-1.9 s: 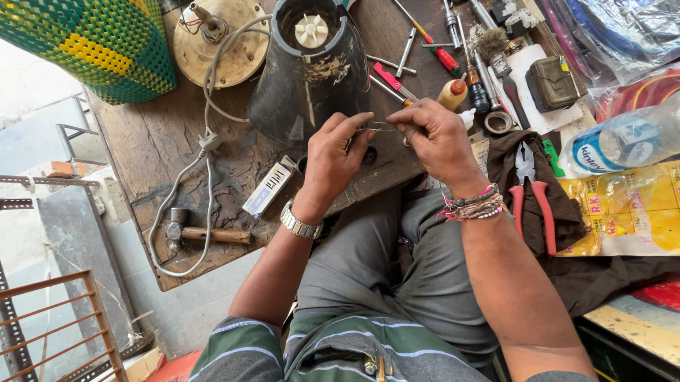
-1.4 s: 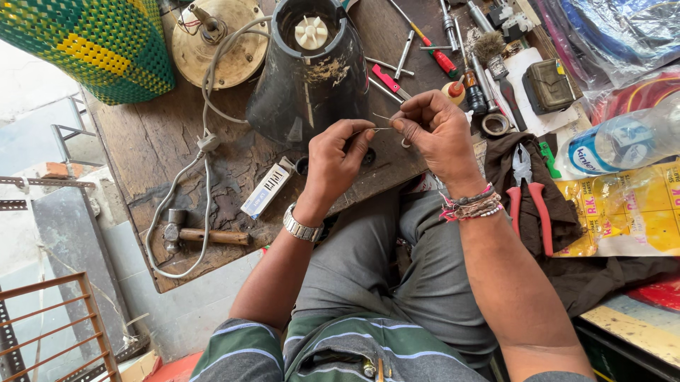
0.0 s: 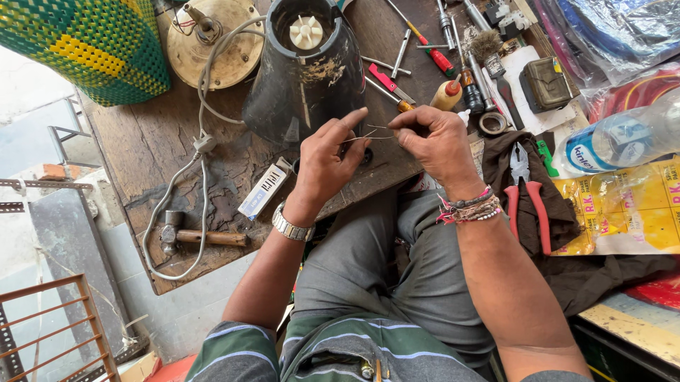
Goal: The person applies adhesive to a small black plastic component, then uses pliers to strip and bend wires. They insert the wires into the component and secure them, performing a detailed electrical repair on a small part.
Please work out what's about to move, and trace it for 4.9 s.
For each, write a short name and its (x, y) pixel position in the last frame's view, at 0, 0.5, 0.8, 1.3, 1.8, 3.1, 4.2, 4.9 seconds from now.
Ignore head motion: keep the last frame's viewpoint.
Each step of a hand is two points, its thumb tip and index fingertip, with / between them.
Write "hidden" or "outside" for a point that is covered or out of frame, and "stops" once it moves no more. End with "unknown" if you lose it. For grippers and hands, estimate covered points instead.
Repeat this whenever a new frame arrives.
thin silver wire: (380, 137) (381, 137) (382, 127) (382, 129) (379, 130) (372, 134) (379, 125) (389, 159)
left hand: (367, 142)/(363, 112) (371, 145)/(367, 117) (371, 136)/(371, 126) (373, 138)/(374, 130) (370, 136)/(369, 127) (357, 138)/(358, 132) (359, 130)/(358, 130) (374, 139)/(370, 126)
right hand: (396, 132)/(393, 125) (396, 133)/(391, 127) (392, 135)/(392, 115) (391, 132)/(390, 111) (389, 138)/(389, 118) (387, 144)/(384, 129) (404, 117)/(402, 112) (383, 129)/(382, 126)

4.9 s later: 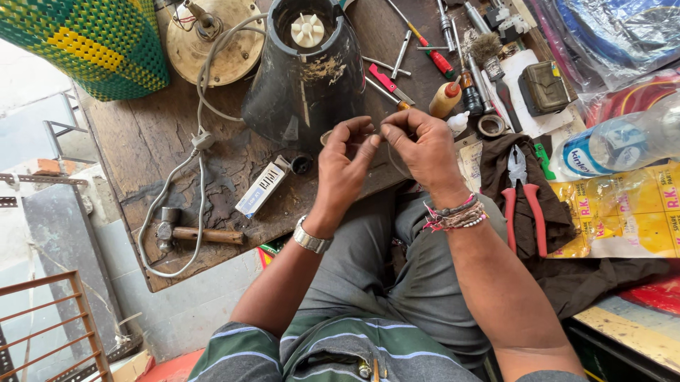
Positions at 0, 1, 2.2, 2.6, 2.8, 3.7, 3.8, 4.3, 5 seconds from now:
left hand: (376, 139)/(372, 126) (366, 120)/(369, 118) (365, 166)/(353, 146) (367, 166)/(357, 144) (369, 168)/(361, 143) (372, 168)/(364, 137) (370, 165)/(365, 139) (369, 162)/(362, 140) (371, 159)/(367, 138)
right hand: (385, 129)/(384, 126) (375, 131)/(376, 130) (389, 128)/(388, 124) (387, 132)/(389, 126) (386, 135)/(387, 128) (376, 144)/(372, 135) (376, 145)/(372, 136) (373, 146)/(369, 136) (371, 153)/(371, 142)

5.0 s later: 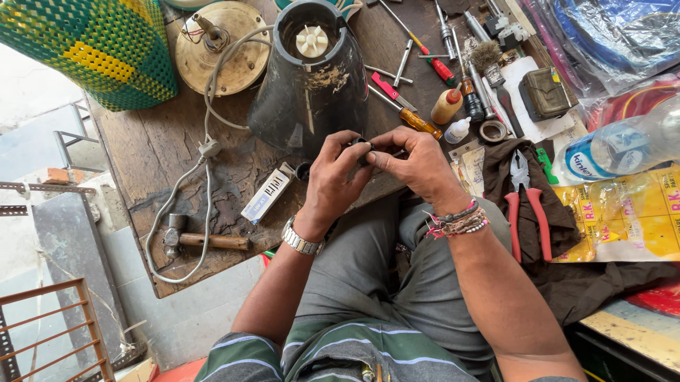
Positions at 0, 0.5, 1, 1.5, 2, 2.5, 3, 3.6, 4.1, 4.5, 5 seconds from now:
left hand: (372, 164)/(367, 143) (377, 168)/(364, 137) (372, 161)/(361, 133) (375, 163)/(364, 135) (375, 157)/(363, 137) (376, 152)/(370, 135) (376, 152)/(372, 133) (367, 154)/(370, 133) (366, 151)/(368, 136) stops
right hand: (371, 157)/(371, 147) (379, 147)/(375, 139) (379, 145)/(374, 137) (380, 144)/(375, 137) (379, 144)/(375, 135) (379, 146)/(375, 138) (377, 149)/(376, 138) (380, 148)/(380, 135) (375, 145)/(377, 137) (378, 144)/(380, 135) (383, 144)/(383, 134)

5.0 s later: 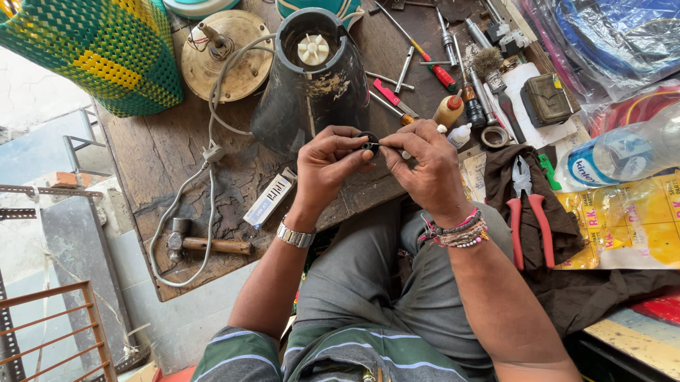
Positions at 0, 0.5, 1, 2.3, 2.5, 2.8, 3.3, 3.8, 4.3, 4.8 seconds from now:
small black round plastic component: (369, 143) (367, 141) (368, 141) (361, 153) (365, 155) (367, 157) (365, 157) (364, 160) stops
thin silver wire: (379, 144) (376, 148) (377, 151) (385, 189) (388, 193) (384, 194) (379, 197) (377, 200) (374, 203) (390, 201)
red-handled pliers: (525, 198) (525, 198) (525, 198) (551, 193) (507, 222) (427, 219) (424, 213) (424, 212) (422, 211) (418, 221)
left hand: (366, 154)/(366, 141) (365, 152)/(364, 138) (366, 154)/(365, 139) (354, 159)/(358, 149) (360, 161)/(364, 150) (361, 164)/(365, 153) (361, 169)/(366, 155) (360, 172)/(365, 158) (359, 175)/(366, 161) (358, 180)/(366, 164)
right hand: (385, 149)/(385, 140) (380, 155)/(379, 146) (384, 155)/(381, 145) (548, 235)/(556, 229) (492, 253)/(489, 237) (437, 254)/(436, 237) (437, 251)/(438, 230) (437, 251)/(445, 237) (443, 251)/(447, 234) (451, 245)/(441, 265)

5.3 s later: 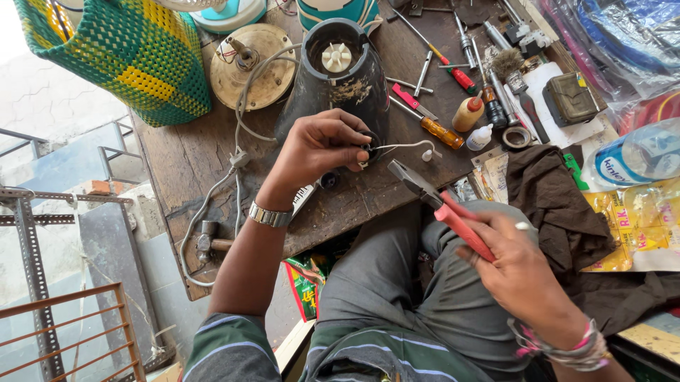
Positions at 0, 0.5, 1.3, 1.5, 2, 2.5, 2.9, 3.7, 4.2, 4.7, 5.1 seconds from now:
small black round plastic component: (370, 144) (376, 151) (384, 157) (376, 151) (379, 157) (383, 159) (379, 148) (379, 147) (385, 149) (388, 158) (379, 141)
thin silver wire: (409, 145) (413, 156) (398, 214) (398, 194) (401, 207) (420, 194) (417, 163) (416, 172) (428, 173) (424, 156) (422, 145)
red-handled pliers: (444, 207) (446, 196) (431, 223) (452, 207) (442, 203) (432, 224) (451, 198) (448, 196) (447, 197) (445, 224) (471, 212)
left hand: (364, 156)/(367, 144) (371, 164)/(375, 149) (377, 174)/(383, 157) (371, 165)/(375, 152) (374, 174)/(380, 157) (378, 177)/(385, 159) (373, 161)/(377, 146) (376, 161)/(380, 145) (382, 169)/(388, 149) (381, 175)/(391, 159) (374, 152)/(377, 133)
right hand: (461, 255)/(456, 225) (464, 239)/(465, 202) (480, 270)/(452, 261) (465, 256)/(459, 224) (466, 245)/(446, 208) (477, 252)/(455, 265) (477, 244)/(463, 205) (479, 241)/(465, 203) (474, 240)/(461, 205) (497, 246)/(472, 273) (476, 260)/(462, 249)

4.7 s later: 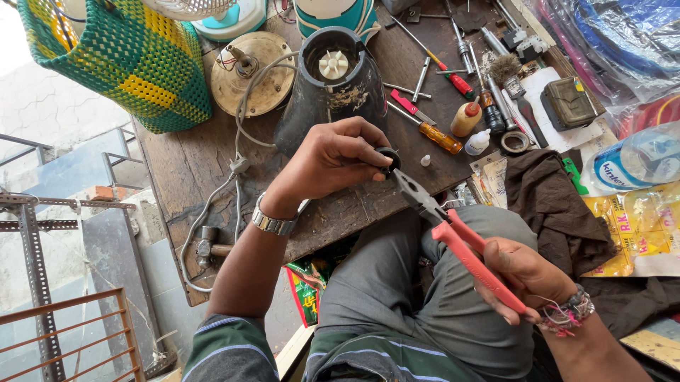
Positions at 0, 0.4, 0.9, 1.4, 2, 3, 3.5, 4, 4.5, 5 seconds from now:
small black round plastic component: (388, 160) (379, 143) (369, 132) (374, 136) (383, 138) (394, 144) (397, 145) (401, 147) (404, 148) (397, 144)
thin silver wire: (424, 158) (422, 147) (397, 106) (404, 110) (415, 114) (410, 118) (414, 111) (423, 109) (427, 104) (422, 118)
red-handled pliers: (445, 225) (471, 214) (418, 182) (428, 186) (419, 179) (417, 183) (418, 181) (417, 182) (421, 182) (467, 197)
left hand: (380, 177)/(390, 161) (374, 154)/(377, 135) (376, 144)/(367, 127) (381, 148)/(372, 131) (389, 150)/(381, 132) (396, 164)/(398, 143) (394, 163)/(401, 126) (396, 162)/(397, 118) (401, 165)/(401, 118) (403, 158)/(394, 134)
right hand: (497, 247)/(472, 274) (476, 261)/(462, 250) (427, 212)/(412, 206) (419, 213)/(428, 202) (413, 210)/(410, 190) (406, 211)/(414, 191) (406, 211)/(413, 193) (406, 212)/(411, 192) (408, 206)/(415, 197) (473, 218)/(460, 198)

